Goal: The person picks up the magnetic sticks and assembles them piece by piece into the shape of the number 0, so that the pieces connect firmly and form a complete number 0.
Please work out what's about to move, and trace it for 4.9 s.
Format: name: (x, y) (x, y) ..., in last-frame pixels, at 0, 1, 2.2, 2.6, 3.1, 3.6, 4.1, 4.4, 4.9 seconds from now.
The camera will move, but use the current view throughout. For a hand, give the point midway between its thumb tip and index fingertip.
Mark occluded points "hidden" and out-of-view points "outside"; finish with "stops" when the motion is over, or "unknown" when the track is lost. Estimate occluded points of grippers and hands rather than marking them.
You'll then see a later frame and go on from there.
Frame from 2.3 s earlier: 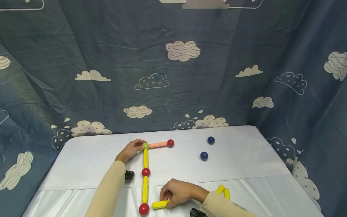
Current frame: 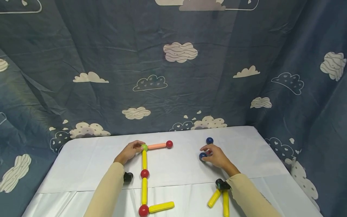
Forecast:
blue magnetic ball: (203, 157) (203, 156) (203, 156) (203, 157) (187, 177) (180, 200) stops
left hand: (149, 145) (150, 175) (155, 207) stops
right hand: (206, 154) (205, 155) (205, 155) (205, 155) (189, 176) (182, 199) (181, 201) (181, 200) (202, 186)

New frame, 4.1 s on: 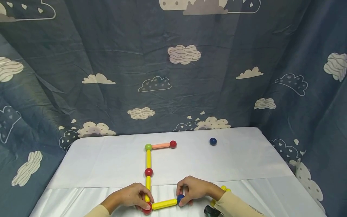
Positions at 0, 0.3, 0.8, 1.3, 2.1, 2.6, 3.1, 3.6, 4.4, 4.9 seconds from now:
yellow magnetic stick: (218, 197) (218, 197) (218, 197) (219, 196) (216, 192) (202, 181) (190, 172) (181, 174) (179, 180) (180, 183)
right hand: (184, 199) (184, 198) (205, 185) (219, 192) (219, 192) (205, 182) (188, 166) (181, 168) (180, 174) (181, 175)

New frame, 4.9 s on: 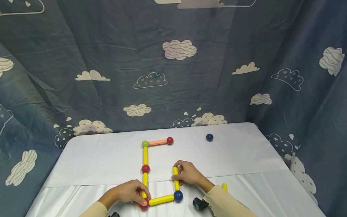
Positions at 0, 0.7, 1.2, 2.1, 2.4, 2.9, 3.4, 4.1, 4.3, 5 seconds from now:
blue magnetic ball: (209, 137) (209, 137) (209, 137) (209, 137) (209, 137) (210, 138) (210, 138) (208, 138) (202, 142) (179, 159)
left hand: (154, 200) (154, 200) (154, 200) (155, 195) (153, 184) (180, 191) (186, 193) stops
right hand: (177, 172) (179, 168) (206, 141) (213, 135) (214, 136) (213, 136) (214, 136) (212, 137) (206, 140) (182, 157)

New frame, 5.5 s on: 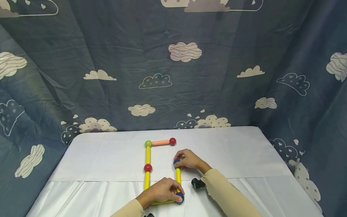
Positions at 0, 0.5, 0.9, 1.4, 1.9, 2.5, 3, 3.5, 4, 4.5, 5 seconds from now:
yellow magnetic stick: (226, 200) (226, 200) (226, 200) (226, 200) (226, 200) (226, 200) (221, 190) (201, 169) (181, 153) (175, 151) (175, 152)
right hand: (179, 162) (179, 164) (181, 163) (205, 164) (224, 182) (227, 189) (222, 180) (203, 160) (185, 146) (179, 145) (179, 146)

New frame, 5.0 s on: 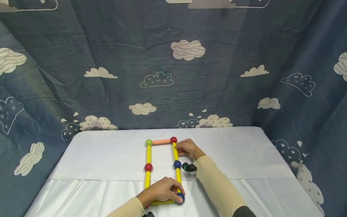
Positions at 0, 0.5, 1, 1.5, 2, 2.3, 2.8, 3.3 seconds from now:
left hand: (187, 197) (188, 197) (164, 157) (155, 141) (156, 139) (154, 145) (151, 195) unknown

